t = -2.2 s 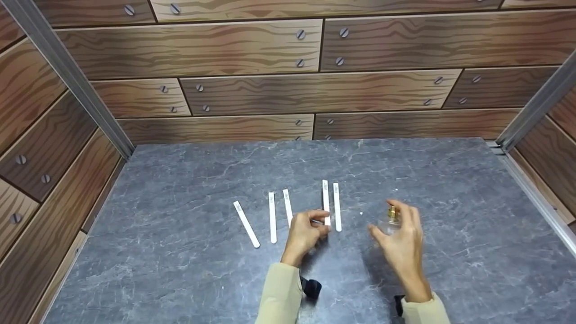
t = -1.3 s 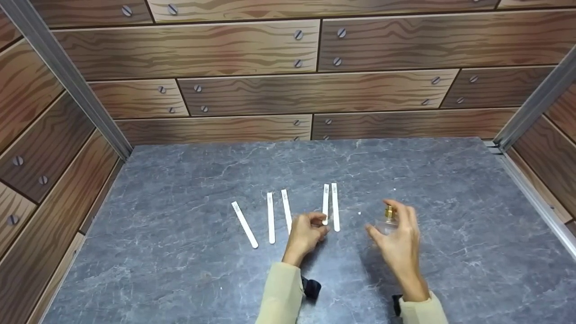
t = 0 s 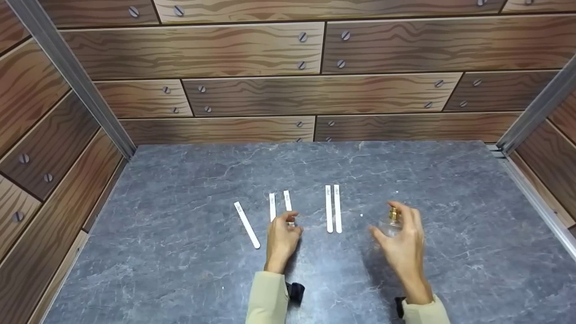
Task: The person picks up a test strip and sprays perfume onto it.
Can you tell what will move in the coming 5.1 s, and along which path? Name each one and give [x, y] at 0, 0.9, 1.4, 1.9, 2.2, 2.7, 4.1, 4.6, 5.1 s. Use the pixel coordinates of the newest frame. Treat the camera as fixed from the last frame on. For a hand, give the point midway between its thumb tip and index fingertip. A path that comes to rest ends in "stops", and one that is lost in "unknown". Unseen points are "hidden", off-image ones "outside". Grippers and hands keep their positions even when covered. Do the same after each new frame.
white paper test strip: [289, 210] [289, 210] [289, 210] [289, 210] [291, 214] [296, 213] [310, 214] [304, 211] [312, 214]
left hand: [307, 224] [300, 223] [300, 223] [300, 222] [299, 222] [300, 224] [307, 228] [311, 224] [320, 229]

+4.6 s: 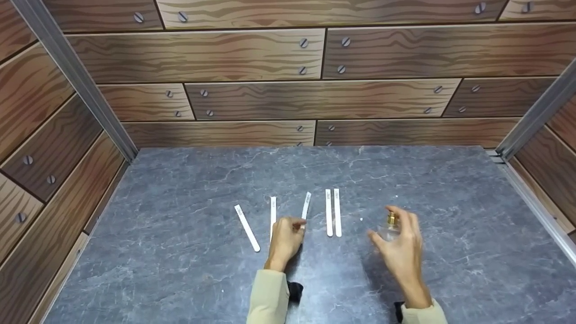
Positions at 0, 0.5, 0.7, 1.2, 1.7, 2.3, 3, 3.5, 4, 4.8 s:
glass perfume bottle with gold sprayer: [392, 228] [392, 227] [391, 227] [391, 227] [387, 228] [384, 229] stops
white paper test strip: [304, 214] [312, 217] [312, 220] [313, 229] [315, 236] [321, 240] [333, 245] stops
left hand: [311, 228] [319, 233] [322, 236] [323, 242] [325, 251] [331, 259] [341, 263] stops
right hand: [384, 222] [384, 223] [384, 223] [383, 223] [380, 225] [378, 225] stops

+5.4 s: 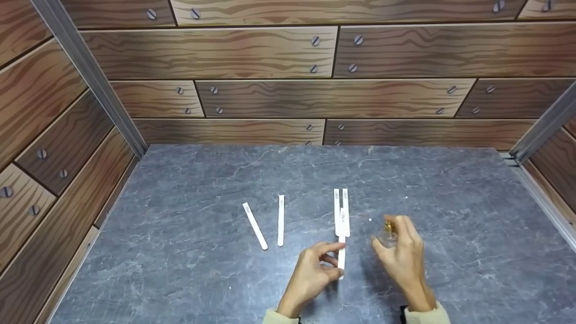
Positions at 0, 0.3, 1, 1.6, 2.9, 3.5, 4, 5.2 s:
white paper test strip: [342, 243] [342, 243] [341, 242] [334, 239] [321, 226] [317, 219] [314, 212] [316, 217]
left hand: [350, 259] [351, 259] [351, 259] [343, 255] [334, 242] [331, 236] [327, 231] [325, 232]

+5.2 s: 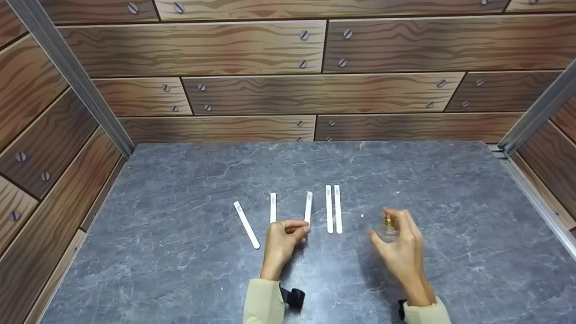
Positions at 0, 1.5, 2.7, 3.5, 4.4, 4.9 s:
left hand: [317, 229] [291, 228] [285, 230] stops

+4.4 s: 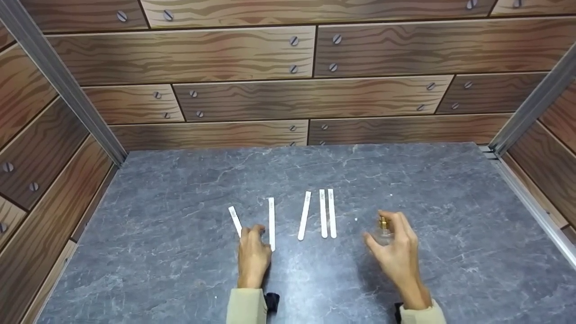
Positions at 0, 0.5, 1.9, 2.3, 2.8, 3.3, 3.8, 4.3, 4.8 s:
white paper test strip: [272, 224] [272, 224] [267, 223] [277, 223] [279, 222] [305, 231] [317, 241] [322, 243] [328, 244]
left hand: [275, 240] [277, 236] [273, 246] [276, 247] [288, 243] [314, 256] [327, 267] [331, 268] [336, 269]

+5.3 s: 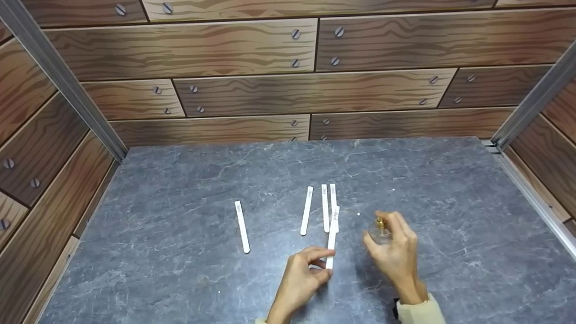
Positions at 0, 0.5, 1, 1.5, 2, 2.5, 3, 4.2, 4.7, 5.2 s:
white paper test strip: [332, 238] [331, 237] [330, 237] [331, 236] [328, 235] [317, 230] [306, 221] [291, 212] [290, 212] [286, 210]
left hand: [341, 263] [339, 263] [339, 262] [339, 261] [338, 261] [328, 253] [319, 244] [305, 232] [303, 232] [299, 230]

